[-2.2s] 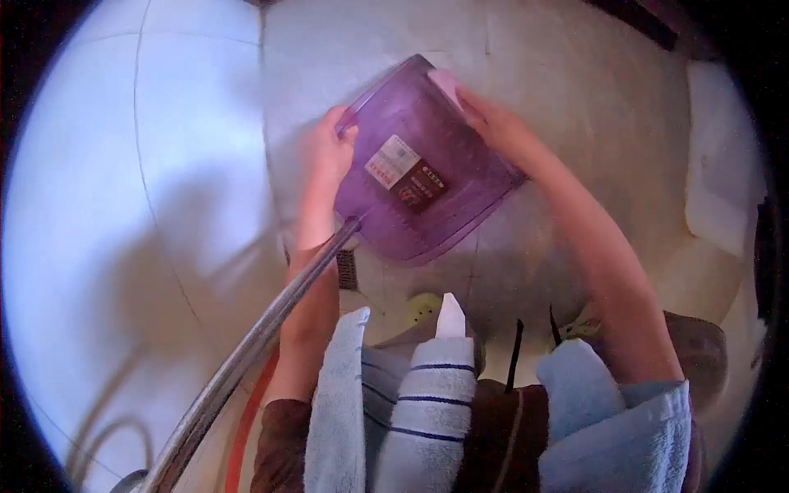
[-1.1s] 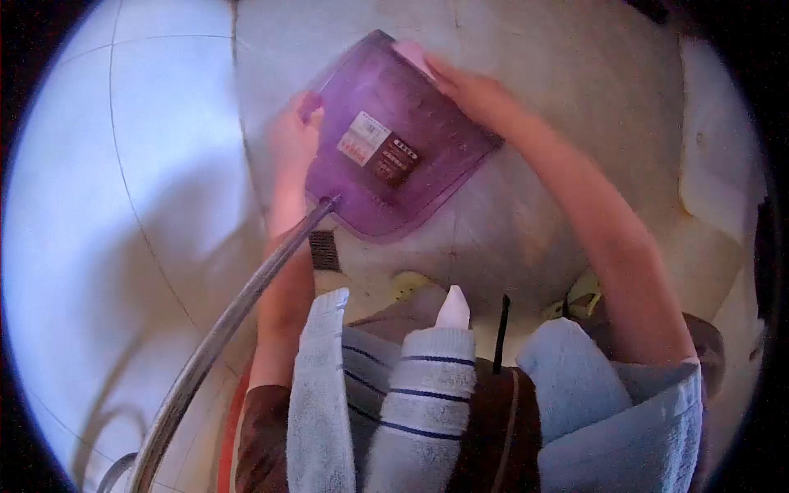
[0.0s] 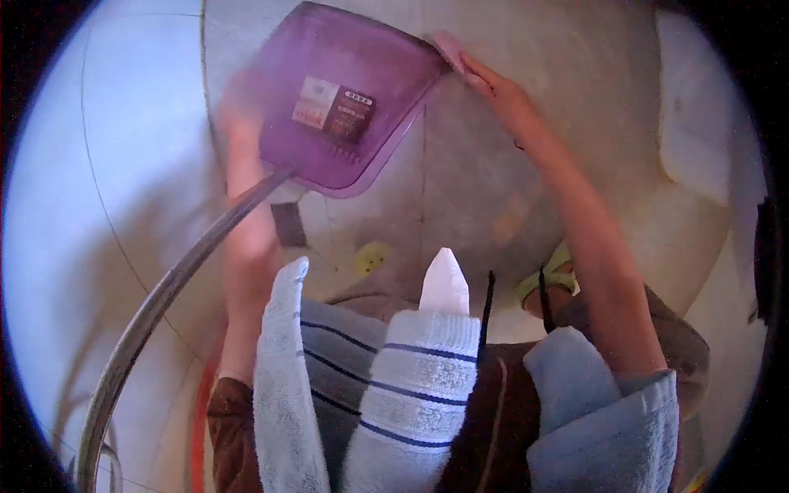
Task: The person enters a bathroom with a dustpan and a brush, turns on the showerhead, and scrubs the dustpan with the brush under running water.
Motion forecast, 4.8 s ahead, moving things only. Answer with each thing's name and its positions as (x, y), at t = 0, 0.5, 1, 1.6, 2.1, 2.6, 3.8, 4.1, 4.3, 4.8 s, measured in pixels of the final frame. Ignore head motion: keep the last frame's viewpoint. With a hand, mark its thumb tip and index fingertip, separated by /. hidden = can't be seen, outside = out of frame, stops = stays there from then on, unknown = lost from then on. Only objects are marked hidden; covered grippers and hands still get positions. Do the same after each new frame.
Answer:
purple long-handled dustpan: (345, 99) (345, 97) (344, 98) (346, 94) (367, 131) (385, 125) (375, 95) (380, 111) (381, 133) (387, 130)
pink scrub brush: (460, 62) (443, 86) (368, 174) (448, 98) (356, 75) (338, 84) (380, 16) (359, 35) (375, 83) (337, 52)
left hand: (262, 85)/(253, 75) (269, 77)/(255, 70) (268, 79)/(256, 70) (275, 102)/(269, 102) (298, 125)/(288, 114) (310, 123)/(304, 110) (292, 100)/(283, 85) (293, 119)/(279, 104) (317, 133)/(309, 122) (312, 141)/(300, 127)
right hand: (472, 84)/(466, 68) (458, 119)/(449, 96) (406, 187)/(390, 164) (451, 121)/(449, 96) (367, 91)/(356, 69) (338, 108)/(340, 78) (400, 41)/(376, 18) (376, 52)/(357, 34) (407, 83)/(377, 67) (349, 31)/(321, 28)

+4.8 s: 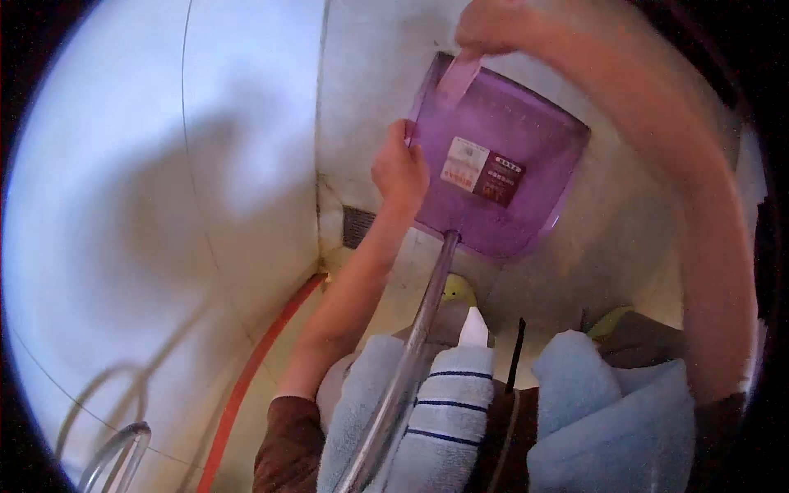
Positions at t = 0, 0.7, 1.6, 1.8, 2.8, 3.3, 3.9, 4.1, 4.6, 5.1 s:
purple long-handled dustpan: (491, 163) (488, 163) (486, 165) (489, 161) (483, 176) (473, 193) (496, 170) (496, 148) (488, 140) (486, 137)
pink scrub brush: (464, 69) (456, 50) (470, 39) (467, 75) (456, 94) (468, 118) (594, 144) (585, 172) (519, 182) (511, 187)
left hand: (417, 148)/(409, 129) (409, 146)/(403, 125) (405, 145)/(401, 130) (408, 145)/(404, 129) (406, 151)/(401, 133) (407, 164)/(404, 148) (430, 123)/(422, 96) (435, 86)/(421, 62) (470, 179)/(424, 154) (451, 171)/(420, 150)
right hand: (482, 53)/(454, 40) (455, 46)/(468, 31) (462, 54)/(470, 39) (477, 53)/(490, 39) (473, 131)/(466, 95) (505, 124)/(489, 110) (624, 145)/(615, 123) (613, 175)/(598, 155) (548, 184)/(533, 172) (544, 202)/(531, 185)

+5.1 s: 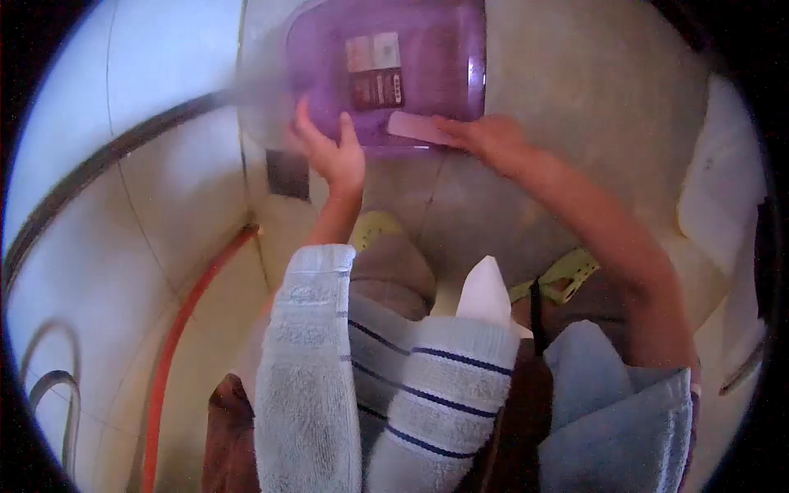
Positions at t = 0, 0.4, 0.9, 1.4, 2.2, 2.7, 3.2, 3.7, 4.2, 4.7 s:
purple long-handled dustpan: (387, 71) (390, 73) (389, 66) (384, 64) (380, 72) outside outside hidden outside (367, 44)
pink scrub brush: (429, 129) (377, 127) (397, 110) (359, 93) (486, 119) (583, 72) (594, 23) outside outside (433, 7)
left hand: (346, 117)/(304, 98) (338, 115)/(301, 94) (334, 117)/(300, 86) (327, 128)/(292, 92) (268, 63)/(267, 55) unknown
right hand: (472, 145)/(456, 126) (409, 140)/(398, 128) (448, 121)/(415, 98) (399, 111)/(371, 85) (477, 143)/(489, 141) (561, 90)/(551, 87) (576, 28)/(566, 32) (568, 9)/outside outside (445, 23)/(449, 10)

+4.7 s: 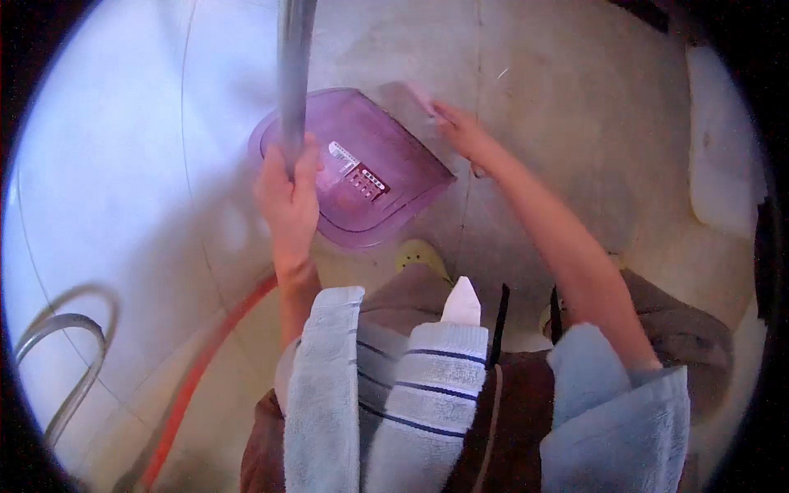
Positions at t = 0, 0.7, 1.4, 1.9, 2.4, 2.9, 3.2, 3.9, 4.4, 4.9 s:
purple long-handled dustpan: (361, 169) (380, 175) (422, 128) (448, 119) (462, 99) (450, 102) (433, 119) (411, 120) (345, 141) (381, 125)
pink scrub brush: (429, 107) (499, 92) (502, 62) (560, 51) (568, 42) (583, 54) (582, 88) (393, 218) (357, 183) (300, 17)
left hand: (310, 144)/(311, 138) (278, 91)/(261, 71) (374, 16)/(355, 2) (337, 93)/(313, 42) (389, 91)/(330, 41) (323, 76)/(316, 43) (316, 63)/(316, 47) (117, 273)/(123, 226) (79, 172)/(93, 187) (110, 138)/(127, 133)
right hand: (438, 125)/(443, 108) (500, 131)/(495, 121) (512, 119)/(504, 87) (544, 96)/(540, 83) (549, 81)/(546, 72) (550, 93)/(545, 80) (542, 133)/(544, 110) (427, 212)/(423, 206) (400, 205)/(389, 186) (297, 97)/(342, 74)

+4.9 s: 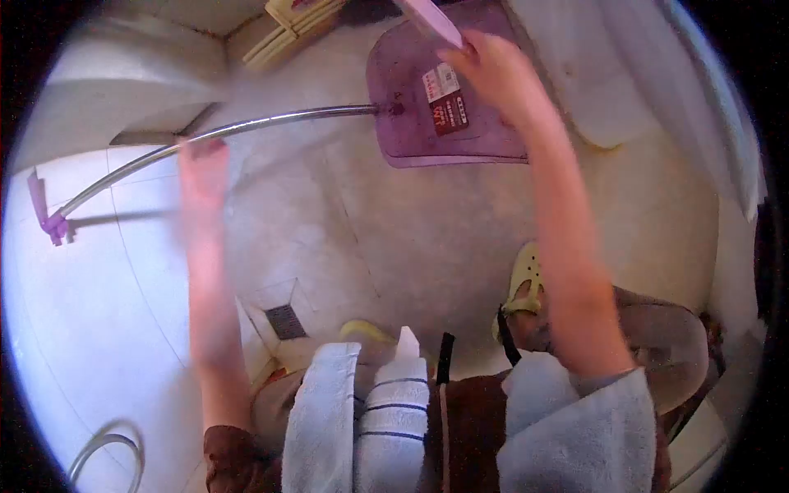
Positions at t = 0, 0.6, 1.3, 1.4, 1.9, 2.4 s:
pink scrub brush: (441, 27) (520, 32) (518, 30) (518, 30) (548, 34) hidden
left hand: (187, 146)/(206, 141) (431, 106)/(426, 95) (437, 136)/(438, 133) (422, 128)/(425, 119) (213, 306)/(208, 300) (100, 469)/(106, 454)
right hand: (449, 58)/(457, 52) (503, 55)/(519, 33) (503, 60)/(517, 40) (506, 57)/(517, 40) (543, 45)/(543, 39) outside

